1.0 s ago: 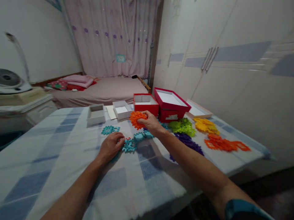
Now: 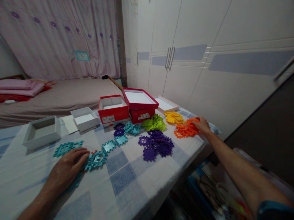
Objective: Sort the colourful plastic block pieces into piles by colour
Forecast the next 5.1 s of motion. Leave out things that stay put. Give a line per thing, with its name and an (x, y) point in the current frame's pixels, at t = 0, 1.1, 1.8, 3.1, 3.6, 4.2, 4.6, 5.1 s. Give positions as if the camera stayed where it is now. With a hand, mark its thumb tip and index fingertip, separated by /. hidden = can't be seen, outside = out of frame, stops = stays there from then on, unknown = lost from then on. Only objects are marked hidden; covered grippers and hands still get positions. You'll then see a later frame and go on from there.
small orange block piece: (93, 153) (93, 153) (91, 165) (89, 165) (88, 165) (101, 156) (157, 123) hidden
left hand: (89, 155)/(90, 154) (75, 150)/(81, 147) (77, 150)/(83, 147) (79, 151)/(85, 149) stops
right hand: (192, 122)/(195, 119) (92, 170)/(82, 161) (85, 162)/(88, 157) (89, 167)/(90, 158) (86, 176)/(84, 167) (96, 144)/(99, 143) (158, 112)/(156, 114) (183, 118)/(181, 118)

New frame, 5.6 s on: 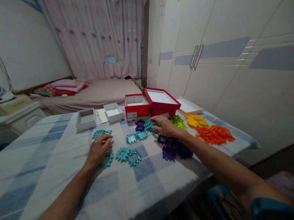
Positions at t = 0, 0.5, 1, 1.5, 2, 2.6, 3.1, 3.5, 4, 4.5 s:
small bunch of purple block pieces: (140, 126) (137, 123) (138, 118) (162, 139) hidden hidden hidden hidden hidden hidden
bunch of teal block pieces: (126, 156) (126, 156) (126, 156) (126, 156) (125, 156) (118, 156) (114, 159) (108, 165) (118, 148) (141, 128)
left hand: (112, 138)/(113, 138) (112, 138)/(114, 139) (112, 139)/(114, 139) (112, 139)/(114, 139) (112, 138)/(114, 138) (108, 134)/(113, 136) (105, 132)/(111, 135) (102, 131)/(110, 134) (100, 131)/(108, 134) unknown
right hand: (153, 127)/(150, 120) (136, 128)/(139, 125) (140, 118)/(141, 116) (165, 138)/(167, 140) (133, 165)/(131, 151) (121, 160)/(121, 151) (120, 159)/(115, 146) (107, 167)/(106, 154) (118, 151)/(115, 139) (139, 124)/(136, 118)

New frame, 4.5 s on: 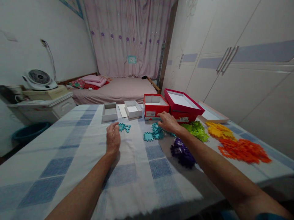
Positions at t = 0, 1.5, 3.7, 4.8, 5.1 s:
yellow block piece: hidden hidden (224, 124) (214, 116) (212, 114)
right hand: (158, 124)/(155, 117) (157, 158)/(152, 147) (215, 127)/(217, 122) unknown

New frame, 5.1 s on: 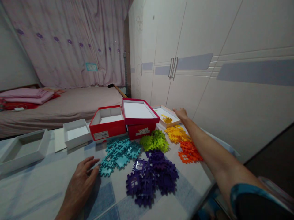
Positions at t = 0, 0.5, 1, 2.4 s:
yellow block piece: hidden (170, 132) (168, 131) (161, 117)
right hand: (172, 109)/(175, 109) (170, 140)/(167, 128) (170, 135)/(168, 131) unknown

